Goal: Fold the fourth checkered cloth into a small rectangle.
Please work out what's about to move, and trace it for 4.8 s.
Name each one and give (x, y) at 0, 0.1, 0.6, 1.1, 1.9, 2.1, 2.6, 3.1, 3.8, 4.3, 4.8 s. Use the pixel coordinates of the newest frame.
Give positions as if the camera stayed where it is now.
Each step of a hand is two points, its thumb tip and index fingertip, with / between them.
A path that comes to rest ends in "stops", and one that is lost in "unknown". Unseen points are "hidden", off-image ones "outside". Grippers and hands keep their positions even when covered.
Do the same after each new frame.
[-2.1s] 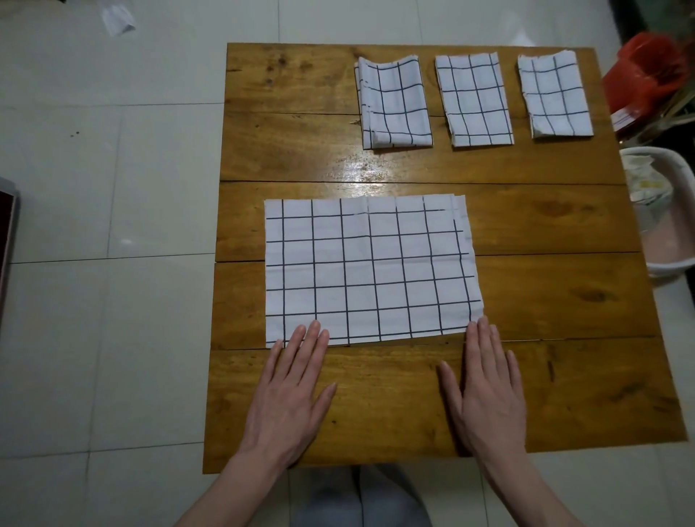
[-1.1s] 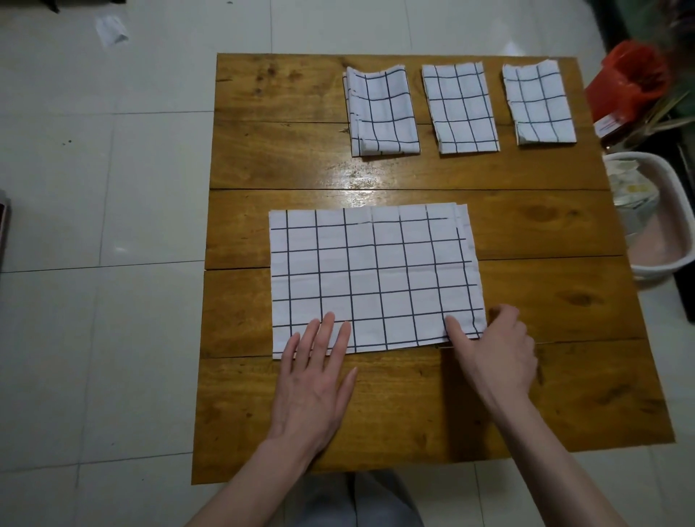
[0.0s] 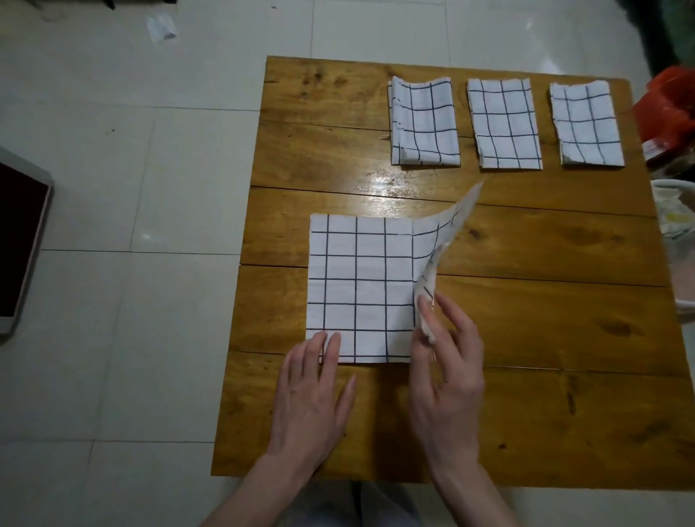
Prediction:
white checkered cloth: (375, 285) (367, 282) (358, 282) (357, 280) (356, 285) (357, 285) (362, 284) (362, 286) (404, 307) stops
left hand: (352, 377)/(332, 336) (348, 378)/(331, 337) (339, 379)/(322, 328) (330, 378)/(319, 330) (313, 376)/(307, 325) (318, 374)/(312, 328) (325, 372)/(319, 326) (362, 393)/(366, 348) (342, 350)/(331, 311) (368, 395)/(367, 349) (368, 397)/(363, 347)
right hand: (422, 335)/(426, 298) (394, 337)/(397, 300) (338, 349)/(339, 319) (347, 372)/(342, 317) (407, 358)/(411, 340) (402, 360)/(410, 350) (409, 363)/(419, 357) (412, 365)/(410, 342) (369, 392)/(361, 360) (379, 396)/(387, 349) (426, 405)/(435, 352)

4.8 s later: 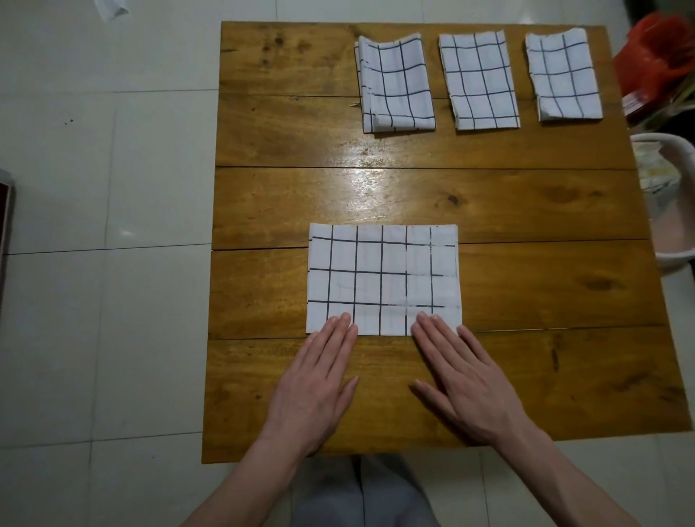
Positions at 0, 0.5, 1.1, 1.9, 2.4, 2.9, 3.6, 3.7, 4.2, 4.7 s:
white checkered cloth: (383, 279) (383, 280) (383, 278) (404, 286) (374, 281) (364, 276) (365, 283) (366, 284) (367, 296) (354, 299)
left hand: (354, 373)/(346, 324) (338, 369)/(324, 321) (358, 334)/(337, 299) (377, 343)/(356, 306) (369, 346)/(354, 305) (336, 357)/(321, 302) (348, 361)/(350, 317) (356, 363)/(359, 325) (339, 340)/(317, 301) (330, 347)/(306, 311)
right hand: (414, 376)/(420, 323) (437, 371)/(444, 321) (432, 319)/(466, 301) (462, 319)/(466, 306) (410, 325)/(410, 293) (336, 337)/(345, 304) (401, 319)/(379, 284) (404, 317)/(381, 289) (385, 345)/(378, 320) (389, 322)/(395, 278)

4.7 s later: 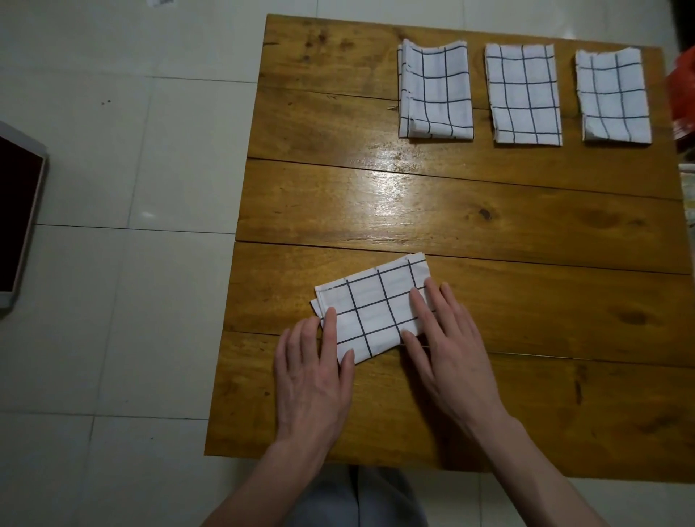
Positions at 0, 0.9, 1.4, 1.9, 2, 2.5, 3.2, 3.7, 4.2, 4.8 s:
white checkered cloth: (374, 305) (371, 299) (367, 298) (366, 299) (365, 299) (360, 298) (379, 301) (404, 319) (473, 365) hidden
left hand: (345, 351)/(323, 312) (349, 357)/(339, 309) (361, 371)/(338, 319) (354, 357)/(342, 315) (349, 344)/(335, 314) (350, 326)/(310, 308) (356, 311)/(357, 297) (367, 290)/(355, 278) (392, 322)/(390, 289) unknown
right hand: (407, 333)/(418, 288) (374, 369)/(376, 320) (379, 373)/(388, 316) (399, 357)/(408, 312) (400, 347)/(408, 312) (378, 310)/(375, 250) (390, 294)/(393, 233) (420, 290)/(409, 276) (539, 318)/(511, 292) unknown

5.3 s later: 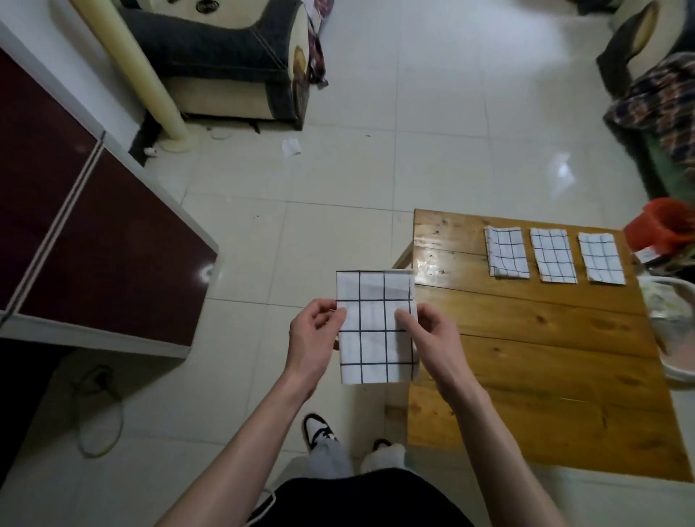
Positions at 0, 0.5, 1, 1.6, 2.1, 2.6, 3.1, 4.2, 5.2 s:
white checkered cloth: (376, 327) (370, 277) (390, 191) (417, 126) (450, 110) (499, 132) (518, 166) (451, 241) (442, 253)
left hand: (341, 308)/(342, 310) (340, 246)/(340, 248) (374, 142)/(375, 145) (408, 72)/(412, 72) (443, 54)/(455, 54) (513, 67)/(520, 72) (555, 109)/(557, 114) (496, 225)/(498, 230) (478, 231)/(476, 240)
right hand: (400, 308)/(396, 320) (386, 246)/(383, 242) (412, 149)/(408, 149) (440, 68)/(436, 79) (476, 50)/(468, 69) (535, 88)/(536, 108) (556, 118)/(548, 130) (467, 222)/(465, 216) (448, 229)/(437, 244)

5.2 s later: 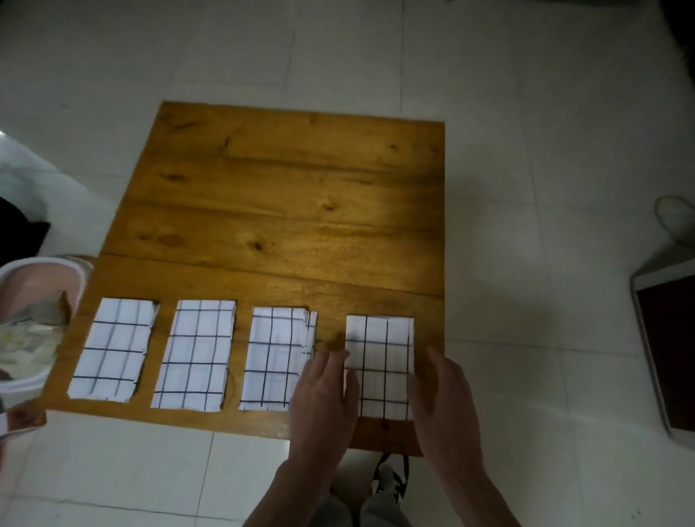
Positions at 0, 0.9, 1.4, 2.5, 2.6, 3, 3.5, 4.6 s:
left hand: (349, 369)/(351, 356) outside outside (81, 371)/(91, 341) (89, 373)/(97, 342) (84, 376)/(93, 345) (89, 374)/(97, 343) (173, 392)/(179, 355)
right hand: (411, 374)/(427, 345) outside/(61, 349) outside (89, 385)/(128, 345) (104, 389)/(129, 348) (110, 401)/(124, 355) (100, 381)/(125, 347) (185, 396)/(206, 359)

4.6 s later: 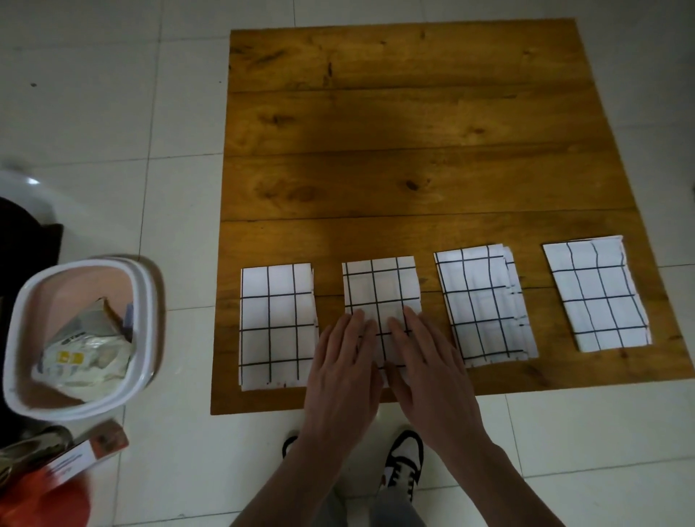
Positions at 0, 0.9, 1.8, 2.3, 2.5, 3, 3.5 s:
left hand: (375, 365)/(368, 322) (482, 327)/(461, 294) (483, 335)/(465, 299) (523, 323)/(503, 288) (570, 313)/(551, 285) (588, 337)/(572, 302) (581, 339)/(571, 301)
right hand: (389, 367)/(399, 321) (501, 331)/(499, 291) (502, 344)/(502, 303) (557, 326)/(552, 290) (602, 318)/(598, 285) (608, 340)/(604, 303) (604, 341)/(601, 302)

